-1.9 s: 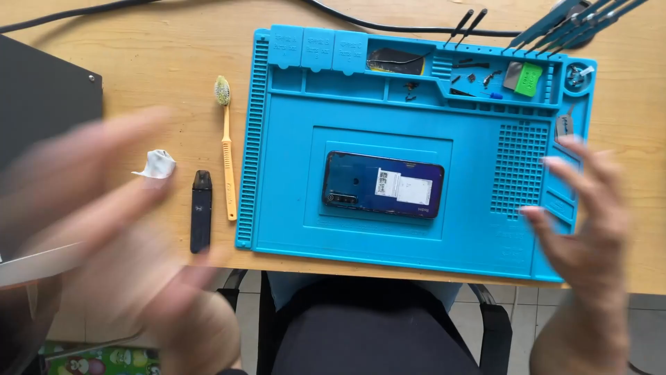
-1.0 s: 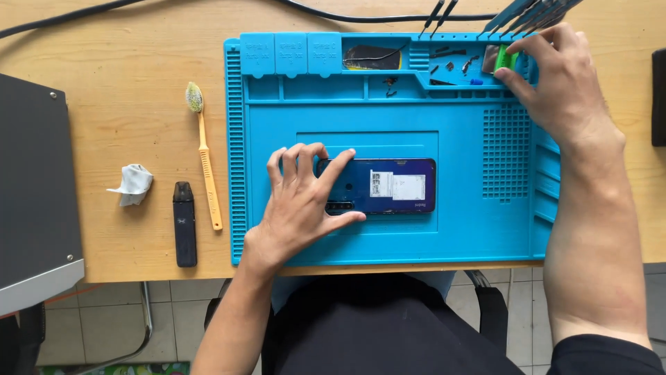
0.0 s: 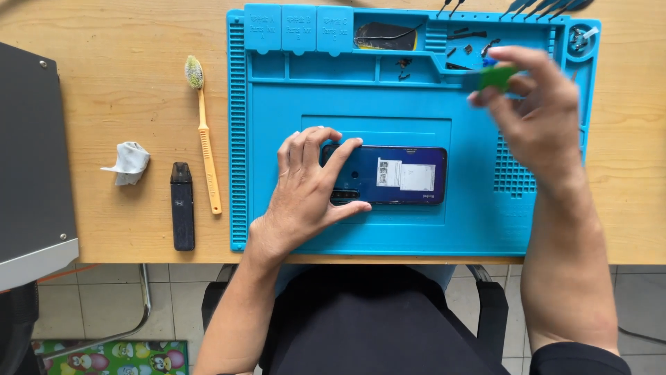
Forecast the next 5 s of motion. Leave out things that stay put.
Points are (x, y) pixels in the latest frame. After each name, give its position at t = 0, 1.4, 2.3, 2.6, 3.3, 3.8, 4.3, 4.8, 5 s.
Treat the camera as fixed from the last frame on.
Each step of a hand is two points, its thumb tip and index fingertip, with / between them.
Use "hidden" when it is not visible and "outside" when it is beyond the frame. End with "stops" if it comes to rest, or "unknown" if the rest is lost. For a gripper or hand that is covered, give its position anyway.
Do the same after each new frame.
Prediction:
green-handled metal pry blade: (491, 78) (412, 138) (421, 133) stops
right hand: (488, 80)/(501, 50) (419, 145)/(415, 132) (428, 139)/(427, 123) (423, 139)/(420, 130) (424, 142)/(422, 132) (424, 144)/(420, 135) (409, 146)/(408, 141) stops

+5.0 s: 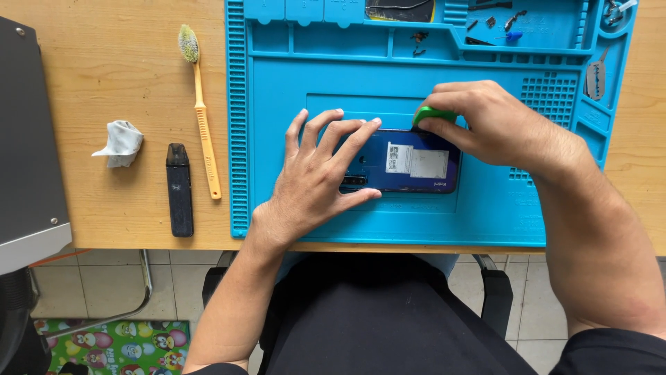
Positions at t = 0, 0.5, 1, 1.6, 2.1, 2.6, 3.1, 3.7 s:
blue smartphone with white label: (395, 161) (395, 161) (394, 162) (394, 163) (393, 164) (392, 167) (369, 189) (369, 189)
green-handled metal pry blade: (433, 117) (432, 117) (429, 112) (429, 115) (430, 116) (429, 119) (455, 116) (443, 104)
left hand: (381, 197)/(375, 122) (380, 198)/(375, 122) (381, 199)/(375, 122) (381, 199)/(372, 123) (379, 198)/(371, 122) (381, 196)/(372, 122) (343, 215)/(317, 154) (106, 277)/(93, 262)
right hand: (422, 124)/(419, 122) (419, 126)/(421, 122) (417, 125)/(425, 127) (418, 126)/(423, 129) (421, 125)/(424, 125) (422, 127)/(427, 130) (440, 126)/(435, 92) (437, 111)/(427, 87)

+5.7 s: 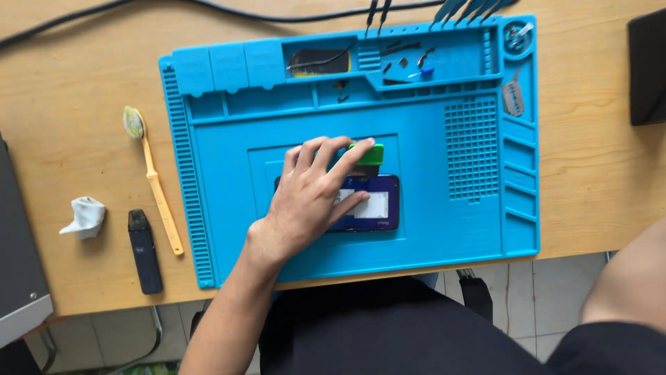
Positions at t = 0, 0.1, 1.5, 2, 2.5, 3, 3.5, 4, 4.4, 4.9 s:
green-handled metal pry blade: (366, 159) (368, 161) (367, 167) (368, 165) (364, 172) (368, 173) (367, 174) (367, 164) stops
small white plastic bottle: hidden hidden (545, 208) (586, 184) (586, 184) hidden hidden hidden hidden hidden
left hand: (363, 194)/(370, 142) (363, 195)/(369, 143) (368, 198)/(368, 150) (369, 198)/(368, 149) (349, 233)/(320, 164) (343, 242)/(316, 177) stops

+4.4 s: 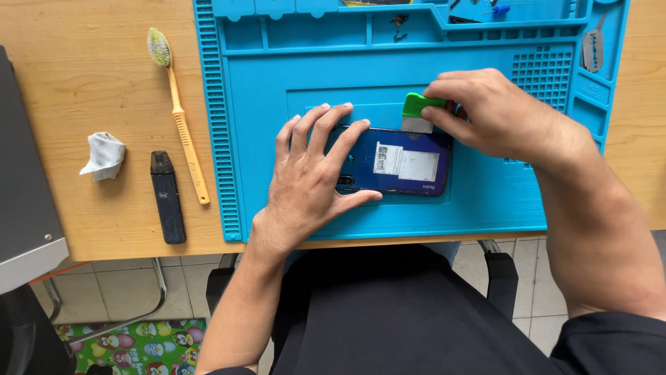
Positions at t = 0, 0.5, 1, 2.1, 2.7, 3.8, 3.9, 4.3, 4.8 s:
right hand: (424, 114)/(429, 106) (424, 121)/(430, 116) (424, 120)/(432, 117) (425, 120)/(434, 116) (423, 121)/(435, 119) (425, 123)/(450, 125) stops

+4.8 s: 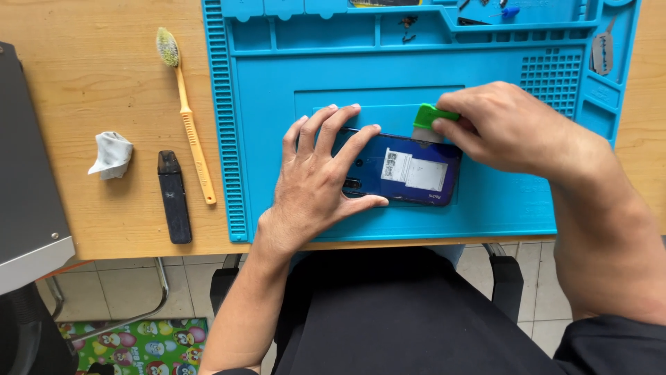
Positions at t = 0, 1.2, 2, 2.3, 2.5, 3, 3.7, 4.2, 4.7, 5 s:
thin black plastic pry sheet: (387, 2) (387, 2) outside outside outside outside (477, 139) (458, 142) (444, 142) (447, 141)
left hand: (392, 199)/(376, 127) (390, 203)/(375, 129) (385, 208)/(370, 135) (385, 207)/(369, 135) (385, 208)/(369, 135) (386, 204)/(372, 136) (408, 213)/(417, 127) stops
right hand: (433, 125)/(461, 129) (435, 127)/(453, 131) outside (392, 0)/outside outside outside (460, 131)/(454, 123) (443, 132)/(439, 119) (440, 131)/(433, 125) (441, 131)/(432, 124)

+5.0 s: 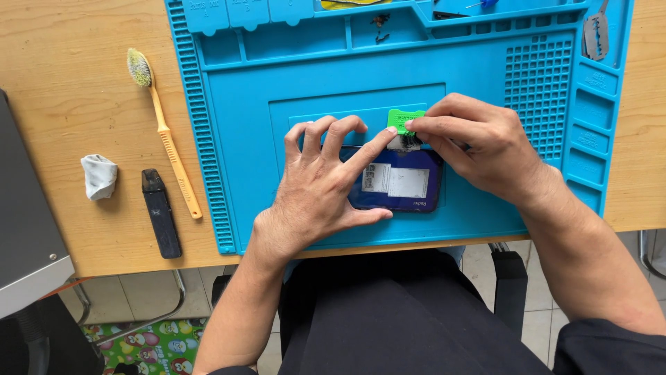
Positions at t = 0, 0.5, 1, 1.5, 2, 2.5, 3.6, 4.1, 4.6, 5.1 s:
green-handled metal pry blade: (406, 127) (407, 126) (406, 128) (406, 128) (411, 123) (395, 92) stops
thin black plastic pry sheet: (429, 143) (440, 140) (451, 139) (456, 140) (457, 135) (452, 137) (423, 136) (410, 132) (395, 133) (413, 130)
left hand: (396, 217)/(389, 131) (395, 217)/(387, 132) (397, 217)/(390, 131) (402, 217)/(393, 132) (416, 132)/(418, 103) (394, 162)/(375, 79) (383, 220)/(364, 146) (373, 218)/(333, 139) stops
right hand: (421, 134)/(410, 127) (432, 136)/(422, 128) (432, 135)/(422, 127) (433, 135)/(425, 127) (434, 138)/(432, 120) (432, 139)/(427, 120) (398, 132)/(394, 123) (385, 131)/(383, 122) (368, 127)/(368, 124) (392, 139)/(384, 132)

